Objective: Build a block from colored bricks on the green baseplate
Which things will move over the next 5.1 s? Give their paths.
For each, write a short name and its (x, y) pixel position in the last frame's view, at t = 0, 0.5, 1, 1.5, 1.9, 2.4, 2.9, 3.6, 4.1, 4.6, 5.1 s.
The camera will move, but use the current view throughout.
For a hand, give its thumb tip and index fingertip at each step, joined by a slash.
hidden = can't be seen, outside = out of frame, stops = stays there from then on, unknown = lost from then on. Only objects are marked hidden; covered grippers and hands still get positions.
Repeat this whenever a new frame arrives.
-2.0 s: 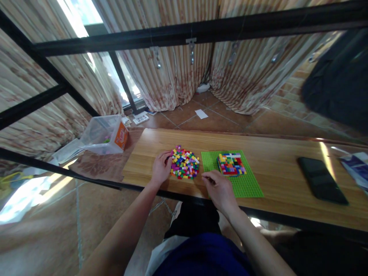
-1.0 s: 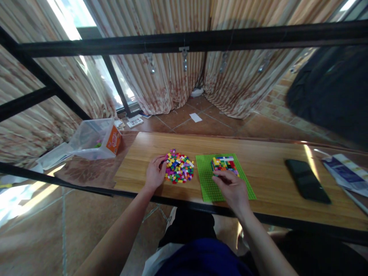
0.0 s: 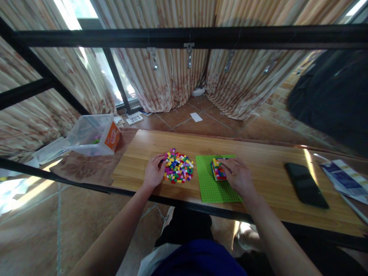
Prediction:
small yellow brick: hidden hidden hidden hidden hidden hidden hidden hidden (186, 161) (238, 175) (222, 163)
right hand: (222, 165)/(215, 162) (222, 167)/(218, 161) (222, 161)/(222, 159) (221, 161)/(221, 158) (223, 167)/(221, 152) (219, 180)/(218, 157) (213, 175)/(212, 156) (187, 163)/(186, 163) (186, 162)/(182, 162) (238, 175)/(236, 173) (224, 163)/(220, 164)

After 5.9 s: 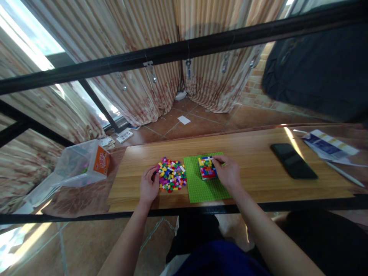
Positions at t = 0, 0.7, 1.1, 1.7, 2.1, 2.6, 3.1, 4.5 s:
small pale brick: hidden hidden hidden hidden hidden (179, 166) (216, 167) (211, 165)
right hand: (214, 160)/(211, 159) (213, 161)/(212, 155) (213, 160)/(211, 156) (184, 169)/(182, 169) (181, 169)/(179, 166) (181, 168)/(178, 165) (216, 170)/(215, 166) (213, 166)/(210, 164)

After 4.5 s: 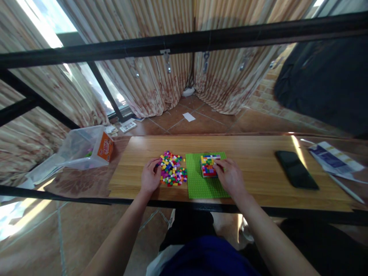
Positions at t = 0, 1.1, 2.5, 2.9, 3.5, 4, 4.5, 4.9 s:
small brick: hidden (186, 181) (224, 163) (217, 159) (219, 158) (217, 158) (218, 159) (224, 159)
right hand: (216, 164)/(213, 163) (189, 185)/(185, 182) (225, 164)/(220, 163) (219, 159)/(214, 157) (220, 158)/(216, 157) (219, 158)/(216, 158) (219, 158)/(217, 159) (224, 158)/(221, 159)

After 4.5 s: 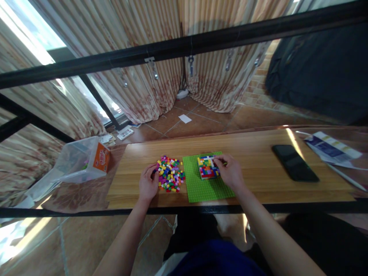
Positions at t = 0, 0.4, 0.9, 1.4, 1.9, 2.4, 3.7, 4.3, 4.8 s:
right hand: (216, 159)/(213, 160) (221, 159)/(218, 159) (220, 161)/(214, 158) (216, 160)/(213, 161) (216, 159)/(213, 159) (215, 159)/(215, 160) (176, 192)/(175, 192) (178, 189)/(177, 191) (185, 181)/(182, 182)

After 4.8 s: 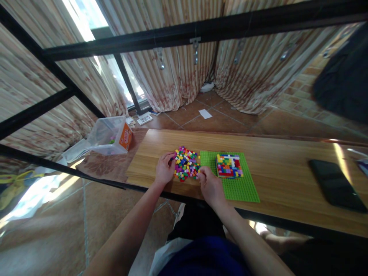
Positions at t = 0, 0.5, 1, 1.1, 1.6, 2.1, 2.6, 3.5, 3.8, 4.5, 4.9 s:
small pink brick: hidden hidden (199, 163) (198, 163) (195, 167) (218, 169) (243, 160) (238, 158) (236, 158) (239, 159) hidden
right hand: (200, 173)/(196, 174) (199, 167)/(194, 162) (200, 167)/(195, 167) (200, 167)/(194, 166) (196, 166)/(193, 167) (219, 170)/(216, 167) (243, 160)/(238, 158) (239, 158)/(236, 157) (237, 157)/(236, 157) (240, 157)/(239, 157) (204, 174)/(200, 175)

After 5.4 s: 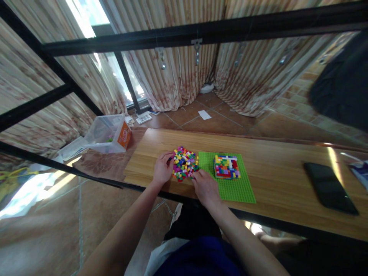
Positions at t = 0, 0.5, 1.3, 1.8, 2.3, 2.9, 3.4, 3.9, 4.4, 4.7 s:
small dark brick: hidden hidden (191, 165) (199, 167) (241, 161) (240, 158) (236, 158) (237, 158) hidden hidden
right hand: (194, 179)/(191, 178) (196, 181)/(191, 180) (192, 167)/(188, 168) (201, 169)/(197, 167) (242, 163)/(238, 160) (241, 160)/(237, 158) (237, 157)/(233, 158) (239, 157)/(235, 159) (200, 173)/(195, 174) (197, 172)/(195, 174)

